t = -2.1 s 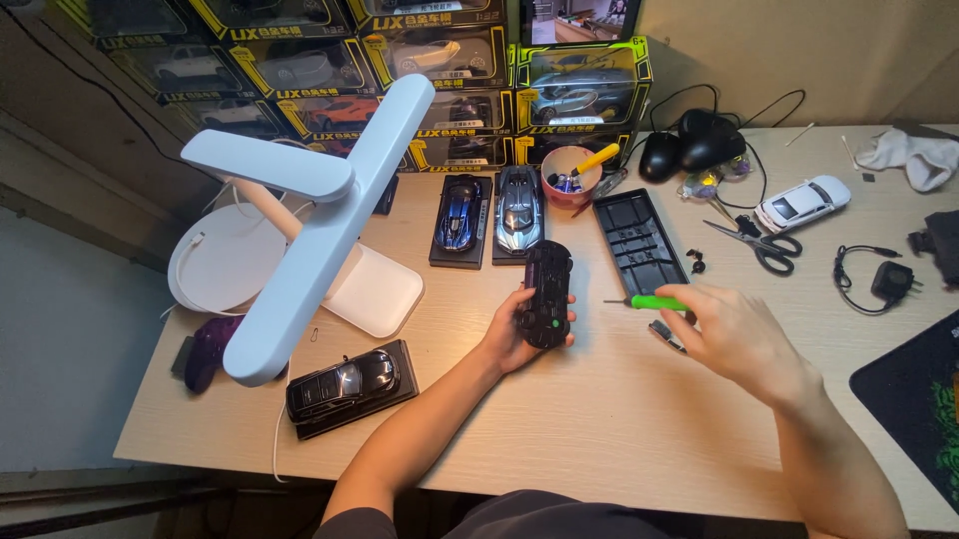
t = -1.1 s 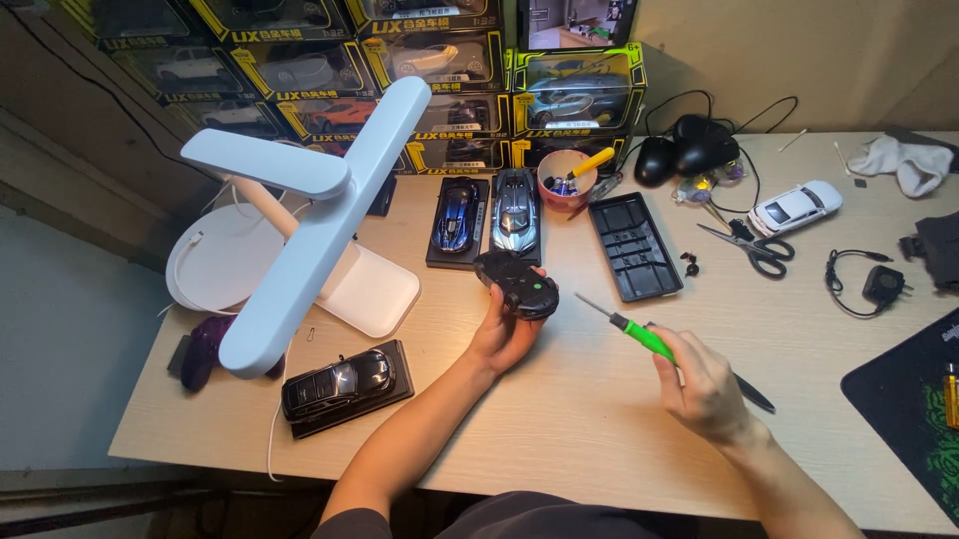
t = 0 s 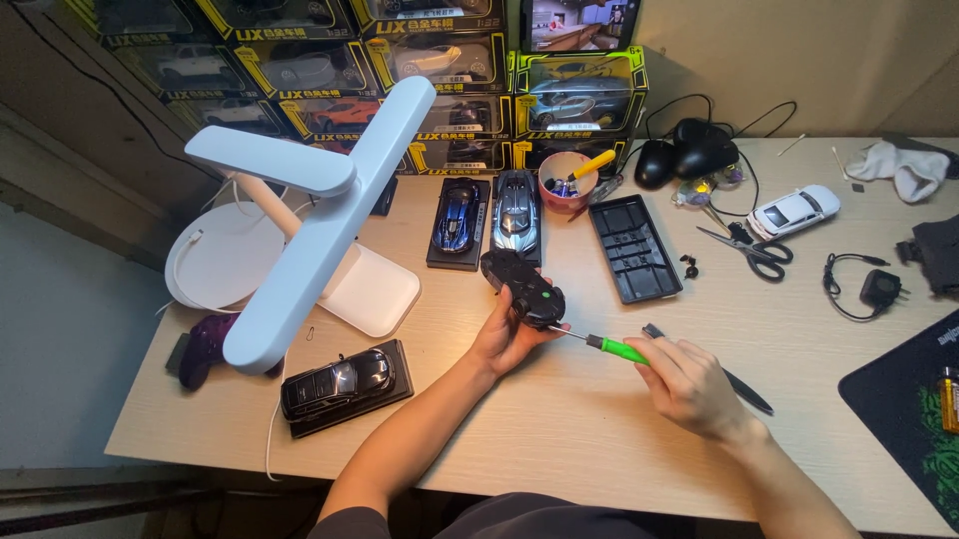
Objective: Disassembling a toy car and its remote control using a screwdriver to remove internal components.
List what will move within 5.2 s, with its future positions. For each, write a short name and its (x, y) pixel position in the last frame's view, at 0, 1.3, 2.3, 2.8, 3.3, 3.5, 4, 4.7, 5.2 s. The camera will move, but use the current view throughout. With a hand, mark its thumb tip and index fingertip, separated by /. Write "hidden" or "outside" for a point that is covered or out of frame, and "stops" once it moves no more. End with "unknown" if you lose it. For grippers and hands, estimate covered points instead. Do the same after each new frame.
purple toy car: (523, 287) (529, 291) (530, 303) (483, 311) (488, 314) (493, 313) (497, 312) (526, 269) (555, 225)
green-handled screwdriver: (611, 347) (615, 360) (693, 322) (701, 325) (718, 323) (702, 315) (718, 313) stops
black plastic display base: (634, 249) (634, 249) (634, 249) (634, 249) (634, 249) (634, 249) (631, 242) (727, 166) (596, 191)
left hand: (503, 285)/(539, 271) (527, 293)/(538, 279) (533, 340)/(521, 277) (473, 336)/(470, 291) (475, 343)/(468, 296) (477, 343)/(469, 301) (485, 348)/(473, 299) (534, 284)/(548, 273) (563, 217)/(588, 219)
right hand: (634, 358)/(623, 341) (631, 369)/(619, 352) (709, 336)/(704, 313) (719, 341)/(714, 316) (724, 341)/(719, 311) (687, 334)/(683, 308) (622, 297)/(625, 285) (766, 238)/(769, 241) (644, 266)/(651, 275)

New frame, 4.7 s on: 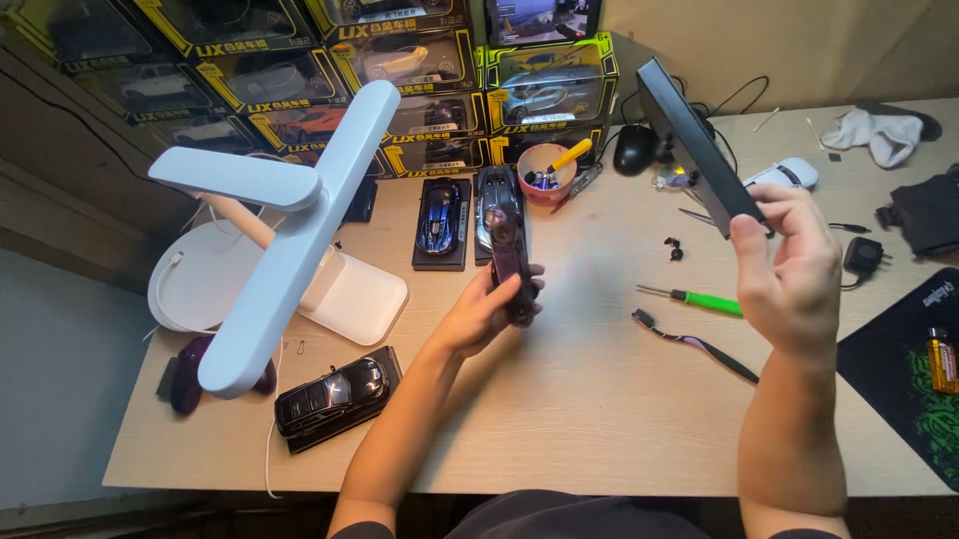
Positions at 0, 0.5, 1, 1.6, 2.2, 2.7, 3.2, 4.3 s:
purple toy car: (511, 265) (535, 219) (511, 234) (508, 232) (510, 235) (561, 240) stops
black plastic display base: (700, 147) (570, 184) (538, 194) (533, 199) (531, 205) (600, 228) (594, 228) (591, 228)
left hand: (520, 279)/(534, 268) (542, 211)/(568, 210) (514, 223)/(547, 201) (523, 249)/(537, 216) (538, 252)/(528, 235) (610, 295)/(567, 246) (594, 289)/(572, 244) (591, 283)/(569, 240)
right hand: (745, 216)/(748, 219) (625, 254)/(633, 262) (596, 274)/(601, 273) (580, 283)/(589, 285) (574, 292)/(589, 292) (592, 259)/(583, 220) (600, 249)/(582, 197) (590, 247)/(568, 205)

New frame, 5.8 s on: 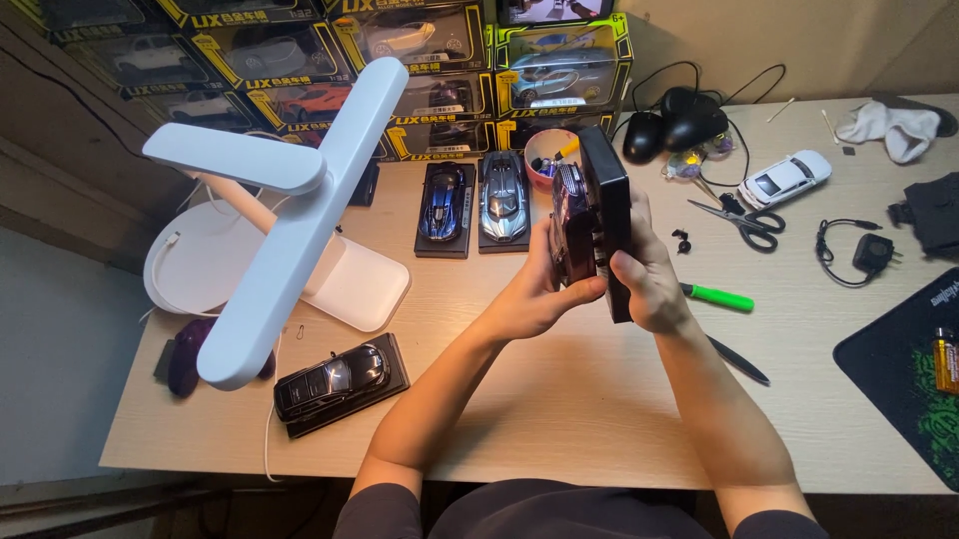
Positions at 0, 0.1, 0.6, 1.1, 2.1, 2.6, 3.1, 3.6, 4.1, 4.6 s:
purple toy car: (571, 228) (571, 227) (571, 227) (574, 227) (571, 228) (570, 233) (571, 235) (570, 233) (547, 227) hidden
black plastic display base: (611, 219) (612, 218) (610, 218) (615, 218) (602, 218) (600, 220) (601, 225) (599, 223) (577, 224) (550, 288)
left hand: (608, 287)/(582, 219) (607, 285)/(583, 218) (604, 291)/(579, 224) (603, 288)/(584, 227) (605, 285)/(580, 232) (600, 270)/(589, 242) (600, 274)/(586, 242) (590, 263)/(587, 234) (597, 262)/(568, 225) (525, 277)/(566, 279)
right hand: (613, 261)/(591, 208) (613, 261)/(591, 208) (612, 262)/(590, 211) (615, 258)/(598, 201) (606, 251)/(589, 196) (614, 238)/(582, 182) (620, 231)/(582, 183) (617, 234)/(585, 179) (588, 231)/(568, 178) (680, 231)/(688, 228)

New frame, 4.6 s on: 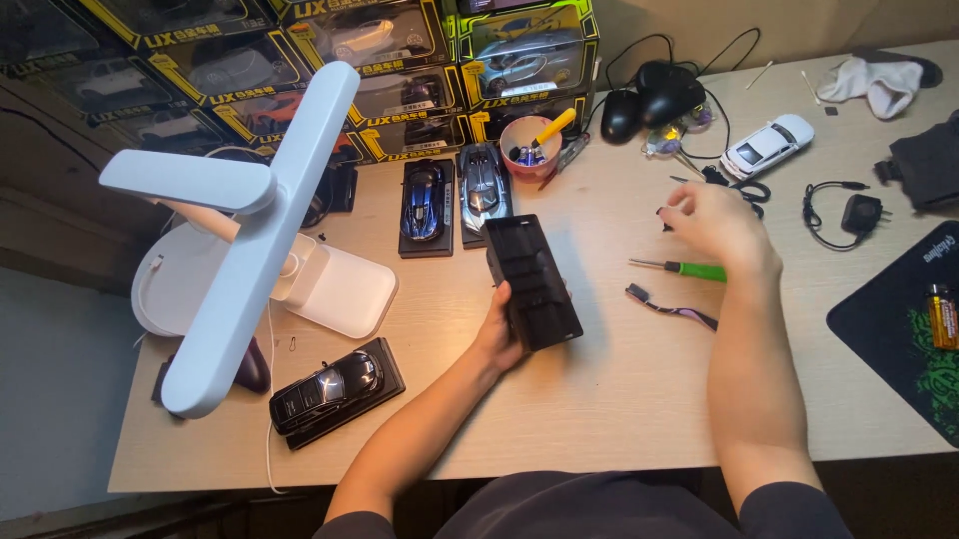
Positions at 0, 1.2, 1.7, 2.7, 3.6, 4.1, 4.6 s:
small black plastic fastener: (665, 226) (539, 291) (535, 298) (518, 292) hidden hidden hidden
right hand: (660, 212)/(669, 208) (547, 290)/(541, 287) (538, 299)/(536, 297) (516, 288)/(526, 295) (516, 298)/(521, 302) (523, 288)/(514, 278) (520, 291)/(544, 302)

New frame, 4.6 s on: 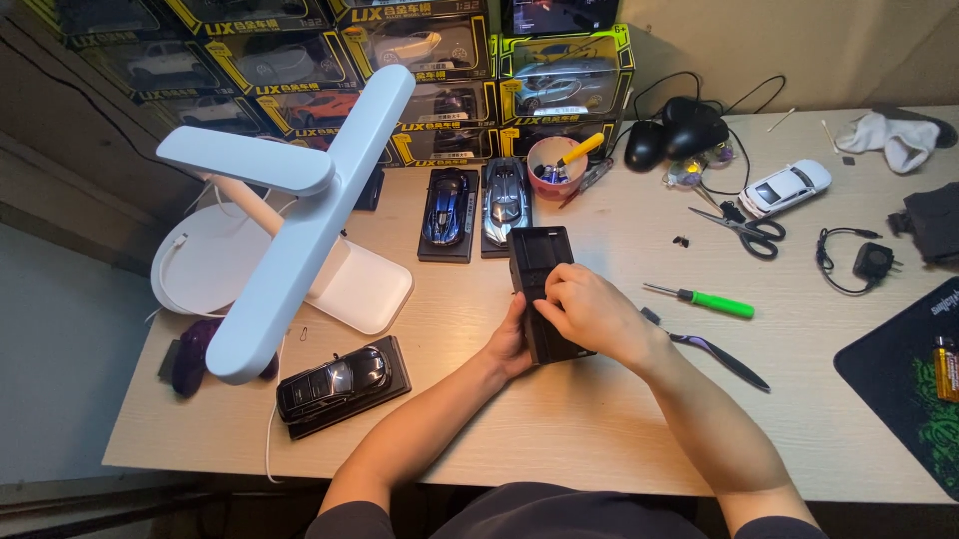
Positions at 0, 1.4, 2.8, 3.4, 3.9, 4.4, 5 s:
right hand: (539, 302)/(561, 316) (541, 306)/(547, 309) (539, 311)/(552, 308) (544, 308)/(550, 310) (553, 317)/(546, 308) (541, 317)/(558, 312) (545, 316)/(551, 312)

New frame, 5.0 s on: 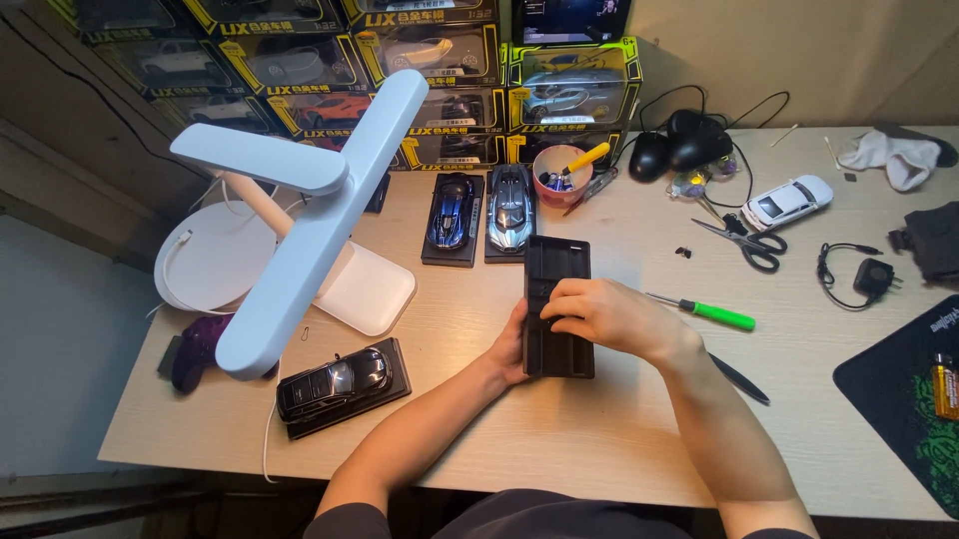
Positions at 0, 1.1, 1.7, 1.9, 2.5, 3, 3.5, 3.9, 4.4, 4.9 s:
small black plastic fastener: (683, 252) (683, 252) (683, 252) (683, 252) (688, 223) (708, 204) (716, 205) (639, 248) (574, 282) (569, 289)
left hand: (519, 294)/(571, 303) (518, 293)/(566, 300) (518, 282)/(571, 288) (522, 286)/(571, 291) (523, 283)/(570, 289) (522, 294)/(579, 294) (521, 292)/(578, 294) (524, 281)/(569, 286) (530, 289)/(578, 294) (542, 299)/(580, 299)
right hand: (548, 321)/(554, 318) (537, 316)/(562, 323) (687, 242)/(684, 240) (687, 254)/(686, 236) (693, 222)/(687, 216) (712, 205)/(706, 199) (715, 213)/(710, 201) (643, 255)/(628, 244) (580, 291)/(567, 279) (579, 292)/(574, 287)

